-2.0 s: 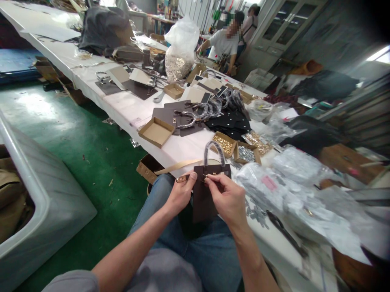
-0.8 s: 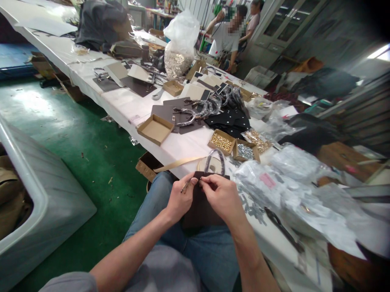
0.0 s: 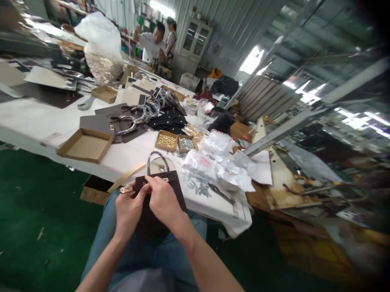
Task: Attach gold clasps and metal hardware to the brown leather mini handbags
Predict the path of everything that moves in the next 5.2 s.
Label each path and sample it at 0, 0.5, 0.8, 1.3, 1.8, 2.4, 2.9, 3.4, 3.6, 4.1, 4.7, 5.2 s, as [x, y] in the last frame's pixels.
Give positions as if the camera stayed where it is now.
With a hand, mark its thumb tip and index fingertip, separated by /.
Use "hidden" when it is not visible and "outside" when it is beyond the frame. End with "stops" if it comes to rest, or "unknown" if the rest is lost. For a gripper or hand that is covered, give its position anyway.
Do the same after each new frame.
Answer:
brown leather handbag panel with handle: [157, 207] [158, 201] [161, 201] [158, 204] [155, 205] [156, 203] [144, 210] [151, 204] stops
brown strap with gold clasp: [132, 187] [118, 192] [122, 196] [117, 201] [113, 201] [112, 202] [108, 204] [110, 203] [112, 202] [114, 200] [117, 201] [117, 202]
brown strap with gold clasp: hidden hidden hidden hidden [241, 167] [193, 176] [162, 179] [169, 176] [170, 179] [172, 175] [173, 175] [175, 173]
left hand: [147, 185]/[145, 185] [141, 183]/[137, 183] [145, 185]/[143, 184] [144, 191]/[141, 186] [138, 192]/[135, 188] [135, 191]/[135, 188] [131, 193]/[131, 190] [132, 191]/[133, 191] [135, 190]/[136, 191] [137, 189]/[137, 189] [139, 188]/[140, 188] [141, 189]/[141, 189]
right hand: [148, 188]/[141, 180] [232, 172]/[235, 172] [227, 171]/[230, 172] [224, 170]/[228, 171] [237, 165]/[238, 164] [191, 178]/[189, 176] [157, 189]/[153, 188] [166, 177]/[166, 174] [166, 178]/[163, 175] [168, 177]/[166, 175] [168, 178]/[166, 177] [169, 179]/[167, 179]

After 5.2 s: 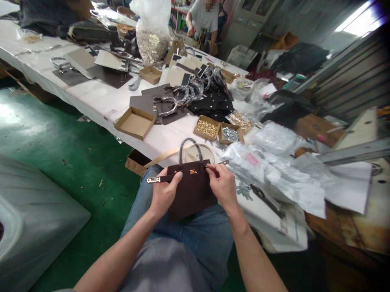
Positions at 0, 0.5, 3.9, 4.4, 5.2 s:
brown leather handbag panel with handle: [192, 190] [196, 192] hidden hidden [180, 198]
brown strap with gold clasp: [161, 178] [165, 187] hidden hidden [124, 185]

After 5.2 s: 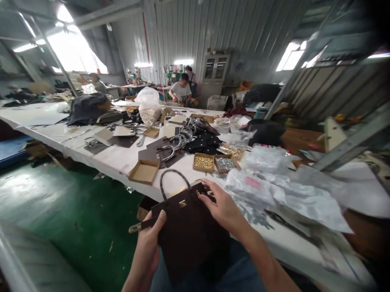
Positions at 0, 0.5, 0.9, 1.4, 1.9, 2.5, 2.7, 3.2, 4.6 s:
brown leather handbag panel with handle: [189, 231] [189, 220] [185, 213] [200, 215] [201, 250] [202, 216] [211, 211] [204, 207] [203, 207]
brown strap with gold clasp: [143, 225] [149, 227] [159, 244] [223, 244] [248, 232] [236, 199] [233, 188] hidden [232, 192]
brown strap with gold clasp: [207, 193] [203, 196] [201, 186] hidden hidden hidden hidden hidden hidden
left hand: [167, 210]/[167, 204] [161, 212]/[166, 213] [165, 262]/[171, 211] [185, 246]/[185, 208] [171, 222]/[176, 205] [182, 190]/[184, 201] [188, 187]/[187, 198] [187, 184]/[182, 194] [187, 182]/[184, 183]
right hand: [204, 194]/[203, 179] [166, 238]/[164, 217] [178, 237]/[170, 215] [206, 224]/[202, 214] [226, 224]/[224, 215] [220, 195]/[218, 194] [219, 188]/[219, 188] [216, 187]/[216, 188] [220, 191]/[222, 194]

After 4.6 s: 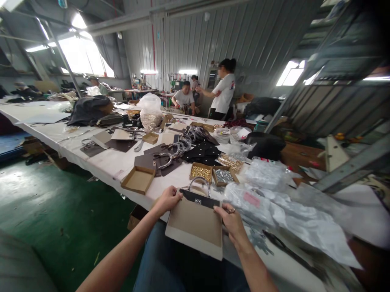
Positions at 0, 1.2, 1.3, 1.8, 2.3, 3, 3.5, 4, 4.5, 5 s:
brown leather handbag panel with handle: [196, 223] [199, 219] [199, 218] [195, 219] [194, 219] [197, 219] [192, 218] [193, 216] stops
brown strap with gold clasp: [228, 209] [222, 198] [221, 198] [216, 197] [215, 198] [217, 198] [216, 200] [223, 206] [216, 205] [216, 205]
left hand: [181, 195]/[178, 195] [178, 198]/[176, 192] [177, 198]/[175, 193] [176, 199]/[174, 194] [176, 199]/[180, 191] [197, 217]/[201, 204] [207, 216]/[205, 200] [209, 214]/[207, 201] [205, 205]/[206, 203] [206, 202]/[204, 199]
right hand: [215, 207]/[217, 210] [211, 199]/[212, 200] [210, 198]/[211, 200] [206, 197]/[207, 199] [206, 198]/[207, 201] [205, 198]/[205, 199] [205, 198]/[206, 201] [222, 204]/[225, 203] [256, 238]/[250, 238] [254, 241]/[251, 242]

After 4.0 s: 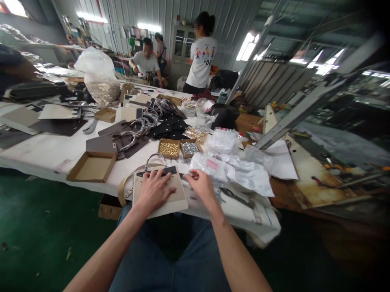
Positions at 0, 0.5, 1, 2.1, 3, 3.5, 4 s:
brown strap with gold clasp: [188, 176] [182, 176] [182, 176] [177, 173] hidden hidden hidden
small metal backing plate: hidden hidden [207, 196] [169, 174] [166, 174] stops
left hand: [174, 187]/[173, 175] [171, 179]/[172, 176] [172, 176]/[170, 173] [165, 175]/[167, 175] stops
right hand: [187, 174]/[190, 173] [214, 195]/[210, 196] [212, 198]/[210, 199] [170, 175]/[167, 173] stops

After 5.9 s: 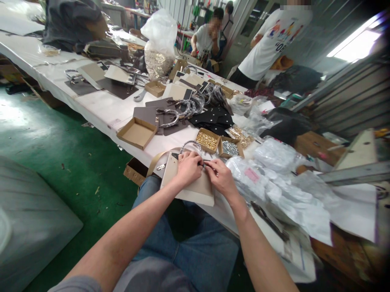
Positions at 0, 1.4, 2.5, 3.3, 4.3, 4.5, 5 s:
brown strap with gold clasp: [163, 166] [163, 166] [163, 166] [163, 166] [163, 164] [163, 164] [167, 160]
small metal backing plate: hidden hidden hidden hidden [239, 195] [234, 187] [185, 163]
left hand: [200, 166]/[203, 166] [201, 166]/[203, 164] [201, 166]/[203, 165] [200, 169]/[203, 166] [165, 161]/[161, 156] [167, 165]/[163, 164] [174, 161]/[171, 165]
right hand: [208, 167]/[203, 163] [207, 169]/[205, 166] [206, 170]/[206, 164] [238, 196]/[235, 194] [241, 195]/[237, 196] [235, 187]/[232, 186] [187, 164]/[185, 164]

